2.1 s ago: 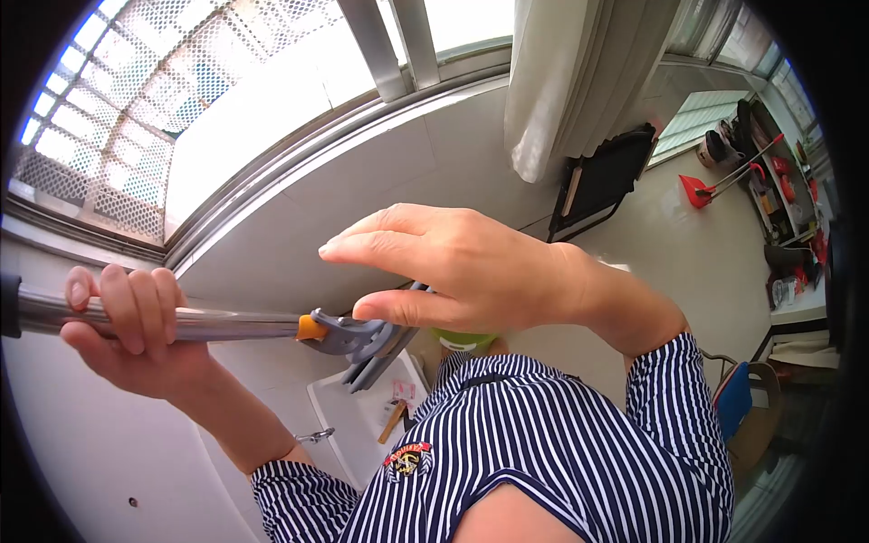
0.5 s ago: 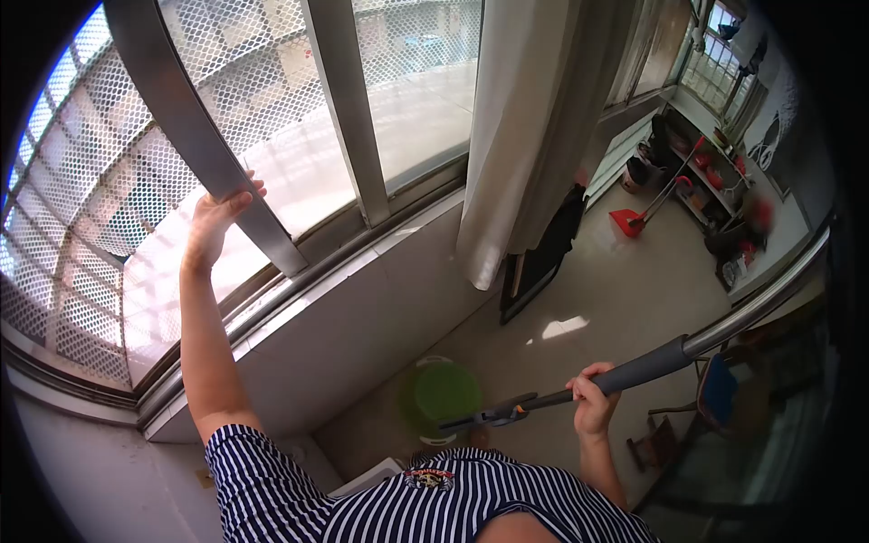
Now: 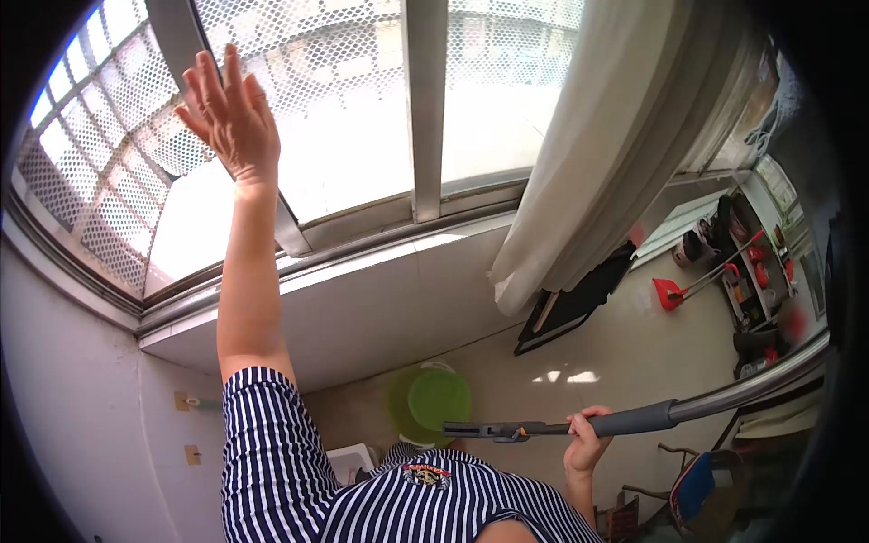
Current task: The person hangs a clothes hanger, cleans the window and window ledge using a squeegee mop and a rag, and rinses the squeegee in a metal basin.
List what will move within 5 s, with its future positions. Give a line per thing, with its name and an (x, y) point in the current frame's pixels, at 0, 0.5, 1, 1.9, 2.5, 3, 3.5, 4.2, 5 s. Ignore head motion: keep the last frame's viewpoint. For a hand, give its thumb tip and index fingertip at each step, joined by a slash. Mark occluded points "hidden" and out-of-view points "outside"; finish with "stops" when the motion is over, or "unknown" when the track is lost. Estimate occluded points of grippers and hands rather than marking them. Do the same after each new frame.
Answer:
grey squeegee mop with steel pole: (618, 424) (590, 427) (573, 419) (587, 428) (594, 432) (569, 444) (632, 453) (692, 424) (746, 381)
sliding glass window pane: (326, 95) (351, 112) (327, 124) (321, 159) (321, 159) (321, 159) (321, 159) hidden hidden
left hand: (260, 72)/(235, 43) (230, 92)/(255, 43) (155, 131)/(170, 90) unknown
right hand: (580, 417)/(588, 411) (552, 414)/(559, 411) (528, 408)/(534, 405) unknown

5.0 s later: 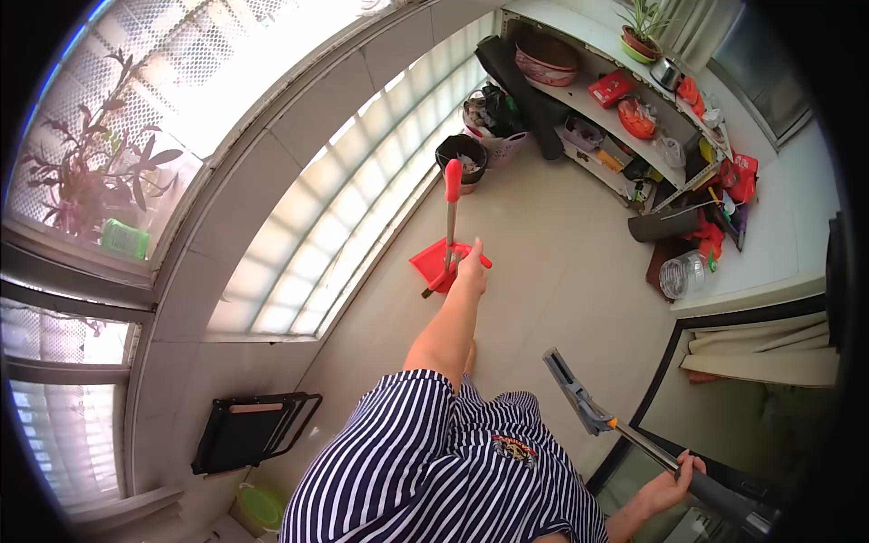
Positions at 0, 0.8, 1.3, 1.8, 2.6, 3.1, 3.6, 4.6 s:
grey squeegee mop with steel pole: (699, 483) (665, 215) (559, 158) (463, 122) (397, 122) (481, 114) (530, 115) (600, 115)
red broom and dustpan set: (449, 248) (404, 338) (359, 395) stops
beige curtain: (697, 30) (697, 30) (697, 30) (697, 30) (697, 30) outside outside outside
left hand: (476, 243)/(481, 257) (381, 349)/(392, 351) (327, 409)/(334, 403) (392, 246)/(377, 243) (430, 116)/(420, 116) unknown
right hand: (681, 455)/(685, 454) (638, 222)/(641, 213) (530, 183)/(529, 170) (436, 155)/(438, 149) (574, 6)/outside unknown

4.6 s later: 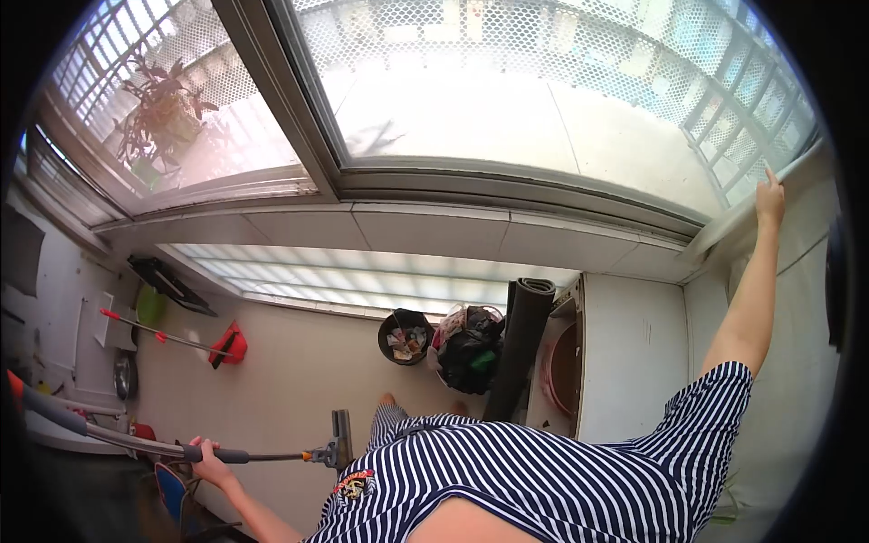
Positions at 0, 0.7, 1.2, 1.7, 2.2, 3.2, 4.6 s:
grey squeegee mop with steel pole: (190, 452) (159, 413) (151, 384) (144, 358) (130, 329) (139, 281) (167, 263)
beige curtain: (787, 271) (687, 289) stops
sliding window screen: (183, 109) (183, 109) (195, 137) (498, 96) stops
white rag: (315, 157) (315, 157) (315, 157) (315, 157) (315, 157) (313, 147) (296, 337)
left hand: (204, 441)/(197, 436) (173, 401)/(172, 401) (164, 369)/(163, 370) (156, 347)/(155, 349) (145, 319)/(145, 320) (156, 276)/(154, 274) (179, 264)/(180, 260)
right hand: (764, 180)/(767, 164) (301, 230)/(278, 223) (324, 184)/(317, 178) (568, 257)/(576, 256) (169, 227)/(163, 223) (275, 141)/(278, 118) (285, 333)/(296, 323)

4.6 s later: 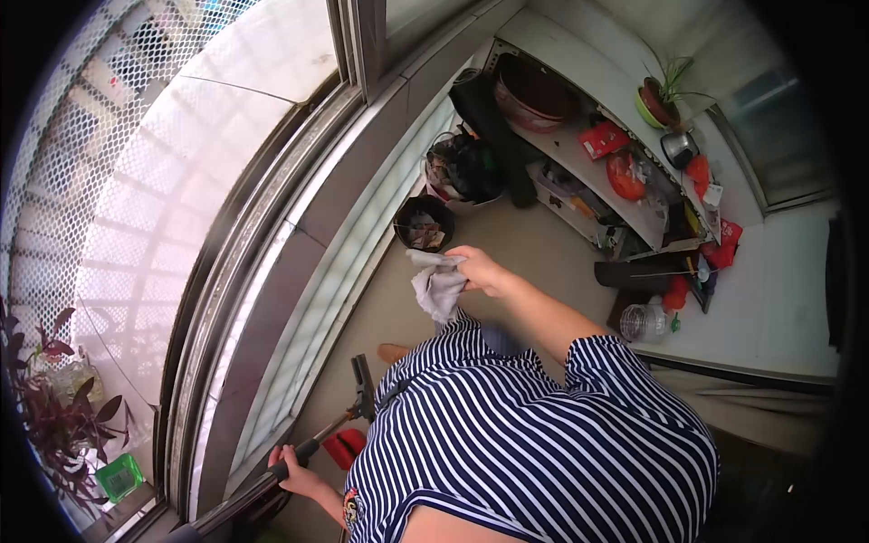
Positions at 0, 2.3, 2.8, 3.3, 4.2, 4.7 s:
grey squeegee mop with steel pole: (278, 472) hidden (134, 465) (86, 322) (118, 136) (163, 44)

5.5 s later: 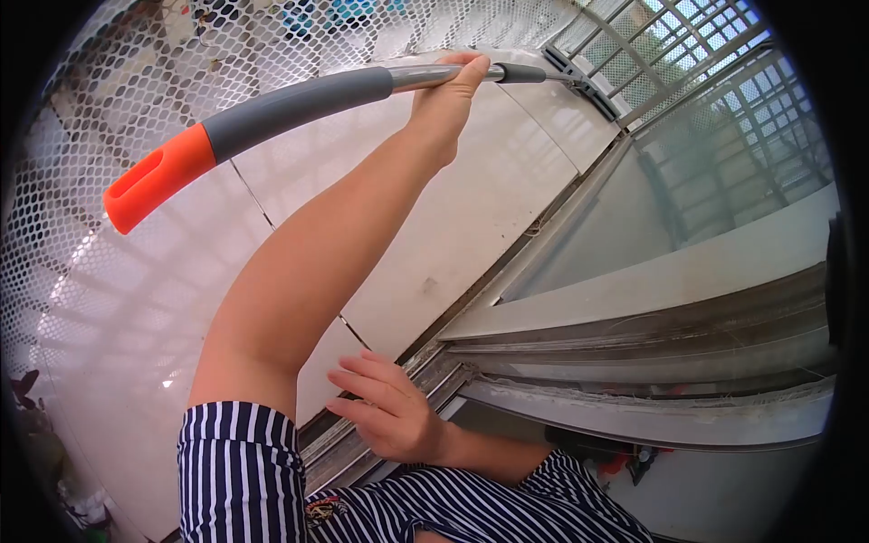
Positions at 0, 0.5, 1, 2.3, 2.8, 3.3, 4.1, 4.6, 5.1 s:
grey squeegee mop with steel pole: (468, 73) (504, 57) (200, 491) hidden hidden hidden hidden hidden hidden
left hand: (483, 57)/(474, 58) (478, 23)/(478, 25) unknown
right hand: (359, 408)/(340, 399) (366, 400)/(345, 395) (387, 428)/(371, 425) unknown

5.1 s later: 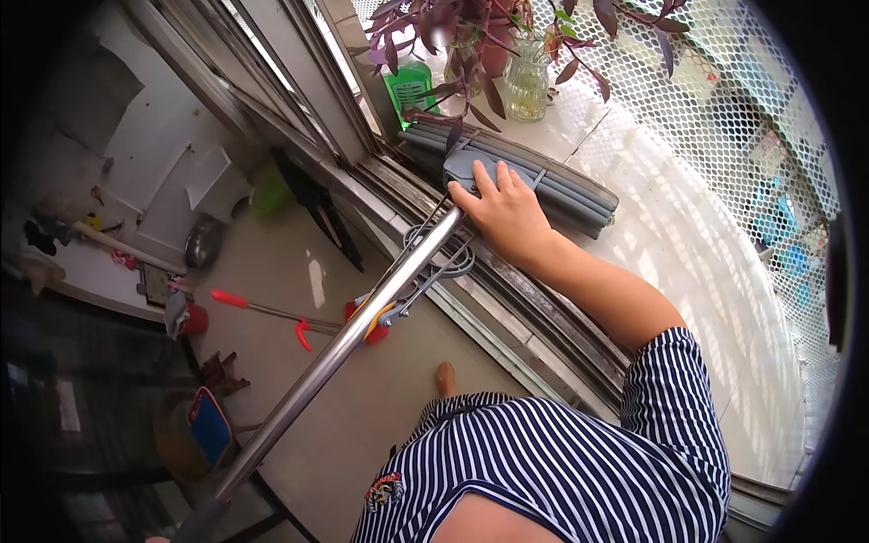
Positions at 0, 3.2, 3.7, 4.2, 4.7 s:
sliding window screen: hidden hidden (758, 496) (738, 448) (614, 288)

